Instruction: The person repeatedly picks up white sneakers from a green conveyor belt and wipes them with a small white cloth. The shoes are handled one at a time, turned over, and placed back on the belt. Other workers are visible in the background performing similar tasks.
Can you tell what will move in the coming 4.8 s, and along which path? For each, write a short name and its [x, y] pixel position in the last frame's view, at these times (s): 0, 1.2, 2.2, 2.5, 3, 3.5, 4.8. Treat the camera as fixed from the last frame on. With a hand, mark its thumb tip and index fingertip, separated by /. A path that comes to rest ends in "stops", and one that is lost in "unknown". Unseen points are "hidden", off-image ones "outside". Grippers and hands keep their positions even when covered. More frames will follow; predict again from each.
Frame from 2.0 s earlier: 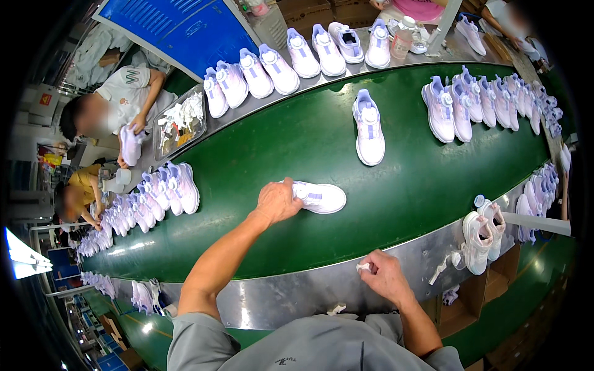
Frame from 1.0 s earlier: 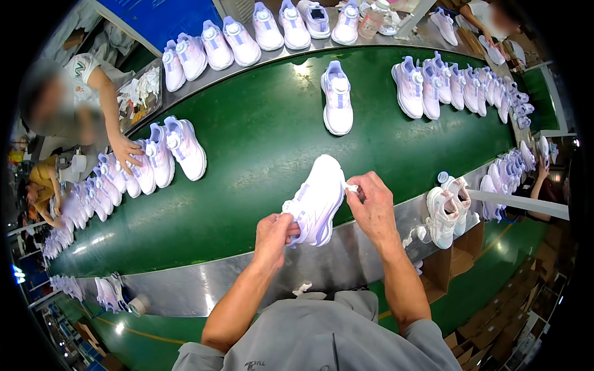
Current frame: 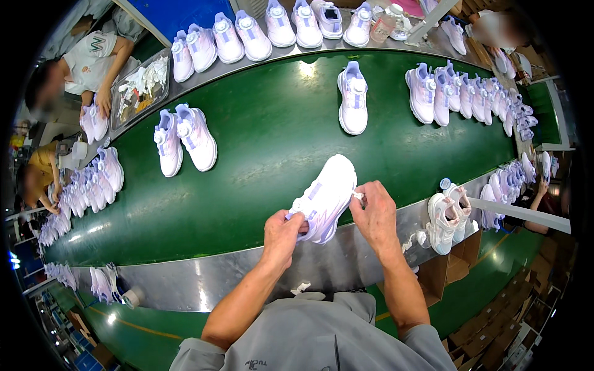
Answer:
small white cloth: [358, 196] [350, 199] [320, 238] [320, 237] [326, 215] [316, 211] [299, 251]
white and lavender sneaker: [325, 199] [320, 202] [302, 198] [296, 196] [286, 197] [289, 202] [278, 181]
left hand: [302, 214]/[304, 217] [296, 212]/[301, 218] [286, 207]/[292, 210] [277, 206]/[282, 204] [267, 207]/[274, 210] [273, 211]/[279, 215] [264, 193]/[269, 198]
right hand: [357, 197]/[361, 195] [349, 200]/[352, 196] [322, 240]/[324, 235] [322, 238]/[324, 235] [328, 220]/[328, 213] [317, 214]/[317, 207] [302, 256]/[304, 251]

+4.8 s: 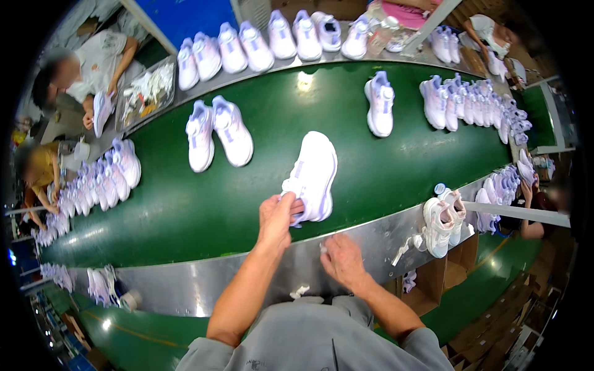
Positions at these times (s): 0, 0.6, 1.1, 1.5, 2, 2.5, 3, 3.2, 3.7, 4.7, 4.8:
small white cloth: [323, 249] [335, 254] [339, 250] [339, 248] [333, 248] [358, 208] [346, 216] [347, 215] [345, 221] [334, 238] [333, 238]
white and lavender sneaker: [313, 178] [370, 92] [385, 97] stops
white and lavender sneaker: [233, 132] [233, 132] [233, 132] [233, 132] [246, 133] [292, 198] [306, 237] [312, 236] [315, 240] [306, 248] [306, 249]
left hand: [292, 192]/[294, 197] [341, 102]/[345, 95] [364, 105]/[369, 91] [241, 117]/[235, 113] [244, 119]/[237, 117] [273, 200]/[281, 183] [278, 253]/[297, 239] [280, 257]/[301, 244] [286, 265]/[298, 254] [283, 258]/[302, 242] [283, 257]/[302, 242]
right hand: [325, 253]/[328, 248] [333, 256]/[336, 252] [335, 252]/[337, 248] [333, 251]/[334, 247] [329, 253]/[329, 248] [354, 211]/[355, 206] [341, 221]/[342, 214] [342, 221]/[344, 215] [342, 224]/[342, 218] [332, 241]/[334, 232] [332, 241]/[333, 232]

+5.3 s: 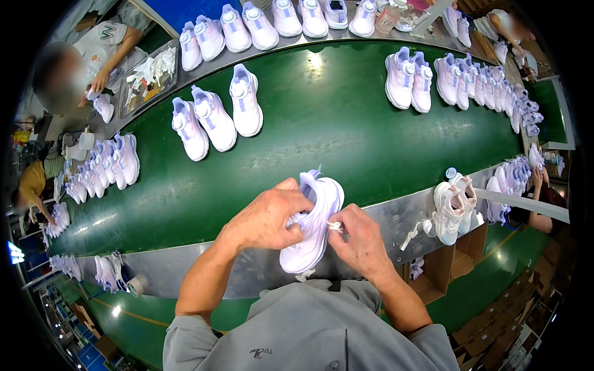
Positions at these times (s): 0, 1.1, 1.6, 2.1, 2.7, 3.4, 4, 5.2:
small white cloth: [335, 226] [313, 264] [338, 199] [331, 209] [321, 226] [308, 253] [309, 263] [325, 240]
white and lavender sneaker: [313, 223] [299, 214] [293, 234] [289, 234] [286, 230] [278, 224] [302, 142] [354, 77]
white and lavender sneaker: [246, 101] [246, 101] [246, 101] [246, 101] [246, 101] [246, 101] [246, 101] [267, 95]
left hand: [294, 229]/[307, 212] [280, 214]/[289, 195] [266, 237]/[286, 221] [271, 239]/[287, 222] [266, 231]/[283, 212] [264, 220]/[277, 201] [307, 132]/[305, 122] [248, 90]/[260, 79]
right hand: [333, 230]/[336, 222] [318, 262]/[317, 255] [338, 203]/[339, 197] [331, 212]/[333, 204] [320, 228]/[324, 221] [307, 255]/[309, 249] [309, 266]/[310, 260] [320, 244]/[321, 238]

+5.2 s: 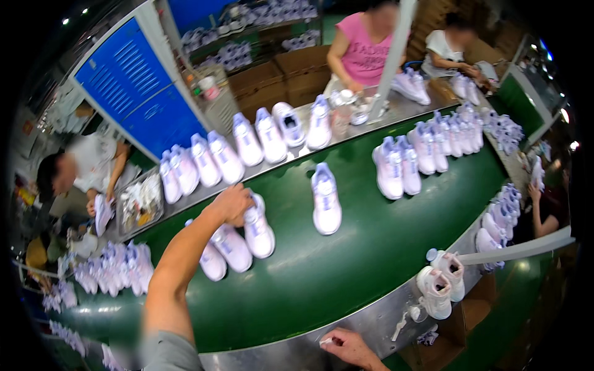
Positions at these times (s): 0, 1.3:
small white cloth: [327, 341] [365, 314]
white and lavender sneaker: [257, 225] [299, 247]
left hand: [241, 218]/[250, 205] [288, 247]/[277, 247]
right hand: [323, 345]/[323, 339] [361, 316]/[361, 310]

